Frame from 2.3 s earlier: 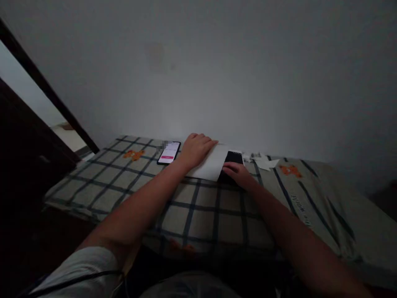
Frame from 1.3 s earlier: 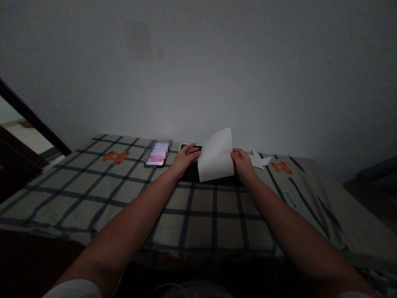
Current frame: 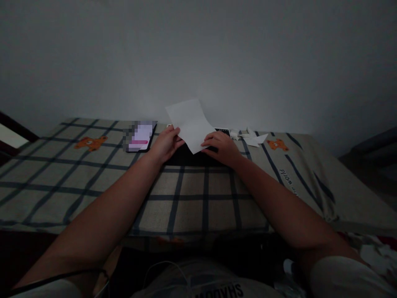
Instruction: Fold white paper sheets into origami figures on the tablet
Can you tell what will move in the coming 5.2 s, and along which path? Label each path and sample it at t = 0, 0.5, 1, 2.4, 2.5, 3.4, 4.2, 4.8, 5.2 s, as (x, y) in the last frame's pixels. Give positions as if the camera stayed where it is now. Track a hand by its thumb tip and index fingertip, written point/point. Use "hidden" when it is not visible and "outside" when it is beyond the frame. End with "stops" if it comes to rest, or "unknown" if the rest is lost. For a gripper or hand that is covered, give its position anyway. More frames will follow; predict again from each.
white paper sheet: (191, 125) (195, 132) (193, 120) (197, 137) (198, 139) (201, 149) stops
left hand: (181, 129)/(183, 126) (190, 133)/(192, 122) (187, 130)/(185, 123) (188, 132)/(189, 130) (188, 131)/(190, 130) (190, 135)/(191, 132) (186, 130)/(188, 131) (182, 127)/(185, 130) (181, 127)/(181, 128)
right hand: (204, 151)/(203, 147) (208, 142)/(205, 142) (207, 144)/(205, 139) (209, 141)/(210, 140) (209, 140)/(211, 139) (209, 143)/(209, 136) (210, 142)/(211, 144) stops

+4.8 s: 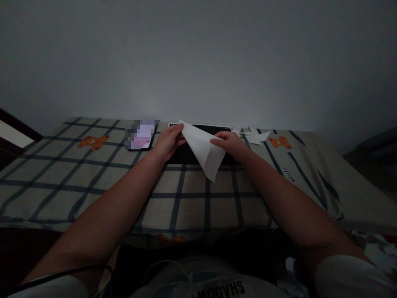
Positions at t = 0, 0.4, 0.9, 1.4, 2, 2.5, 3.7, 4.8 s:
white paper sheet: (203, 148) (204, 149) (204, 149) (205, 148) (202, 148) (202, 149) (203, 158) (203, 159)
left hand: (184, 125)/(186, 128) (182, 125)/(182, 127) (181, 124)/(181, 127) (186, 127)/(187, 127) (190, 131)/(192, 133) (190, 133)/(191, 134) (189, 131)/(189, 134) (186, 128)/(186, 130)
right hand: (212, 141)/(212, 142) (212, 142)/(212, 143) (212, 141)/(212, 143) (213, 140)/(214, 142) (212, 140)/(212, 142) (212, 141)/(212, 144) (209, 148)/(208, 148) (209, 149)/(207, 149)

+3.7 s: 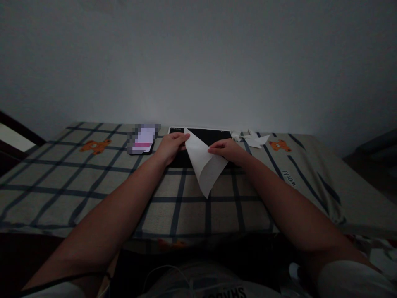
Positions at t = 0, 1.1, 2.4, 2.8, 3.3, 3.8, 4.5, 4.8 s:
white paper sheet: (203, 161) (204, 162) (204, 159) (202, 157) (202, 152) (202, 150) (203, 147) (205, 143)
left hand: (190, 135)/(190, 138) (187, 132)/(187, 134) (195, 139)/(196, 139) (196, 143)/(194, 146) (194, 140)/(195, 142) (194, 141)/(193, 143) (195, 143)/(195, 145) (195, 144)/(196, 147)
right hand: (210, 152)/(209, 152) (209, 153)/(208, 153) (211, 146)/(210, 148) (211, 145)/(209, 146) (213, 146)/(212, 147) (213, 144)/(212, 145) (215, 142)/(214, 143) (217, 139)/(217, 141)

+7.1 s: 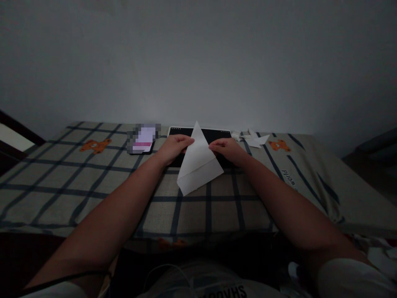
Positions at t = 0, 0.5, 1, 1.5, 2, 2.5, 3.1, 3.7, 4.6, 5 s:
white paper sheet: (198, 161) (198, 165) (195, 167) (197, 166) (199, 166) (201, 164) (202, 154) (201, 151) (204, 146) (206, 142)
left hand: (194, 141)/(195, 143) (195, 143)/(194, 146) (195, 140)/(195, 144) (193, 139)/(194, 138) (189, 134)/(191, 134) (186, 131)/(186, 132) (195, 141)/(194, 143) (194, 142)/(194, 143) (194, 144)/(195, 145) (194, 146)/(195, 147)
right hand: (210, 148)/(208, 150) (208, 151)/(207, 151) (207, 153)/(205, 153) (207, 153)/(206, 153) (208, 152)/(206, 153) (208, 153)/(207, 152) (212, 146)/(211, 144) (213, 144)/(212, 143) (216, 141)/(216, 141) (218, 139)/(217, 139)

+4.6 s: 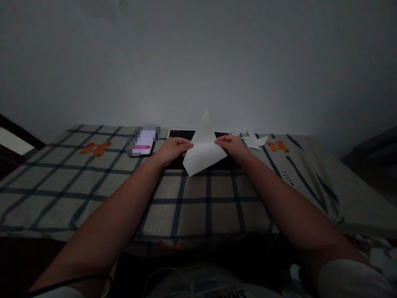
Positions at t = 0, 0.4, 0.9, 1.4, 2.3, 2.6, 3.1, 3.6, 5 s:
white paper sheet: (203, 147) (205, 144) (210, 140) (209, 136) (205, 134) (197, 127) (206, 143) (210, 148) (206, 147)
left hand: (194, 146)/(194, 146) (194, 148)/(194, 149) (193, 151)/(195, 147) (190, 142)/(192, 138) (187, 140)/(192, 138) (181, 130)/(177, 136) (189, 138)/(187, 142) (185, 138)/(187, 135) (190, 140)/(192, 137)
right hand: (216, 143)/(215, 143) (217, 140)/(217, 141) (221, 137)/(219, 138) (220, 137)/(219, 138) (222, 133)/(219, 136) (229, 128)/(225, 132) (217, 141)/(218, 142) (220, 140)/(219, 138) (217, 140)/(218, 141)

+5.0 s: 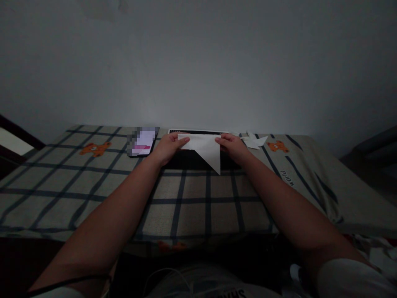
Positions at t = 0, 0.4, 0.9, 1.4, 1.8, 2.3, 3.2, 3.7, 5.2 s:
white paper sheet: (205, 147) (204, 147) (203, 149) (204, 156) (205, 159) (206, 167) (204, 168) (203, 159) (198, 153)
left hand: (189, 140)/(191, 137) (189, 138)/(190, 137) (189, 139)/(190, 138) (192, 142)/(193, 140) (191, 140)/(192, 144) (196, 146)/(197, 149) (193, 141)/(194, 143) (190, 138)/(191, 139) (195, 146)/(195, 148)
right hand: (216, 140)/(217, 141) (216, 140)/(219, 143) (215, 143)/(219, 144) (211, 147)/(211, 149) (211, 148)/(213, 151) (208, 152)/(207, 155) (206, 155)/(205, 155) (210, 150)/(210, 151) (210, 150)/(209, 150)

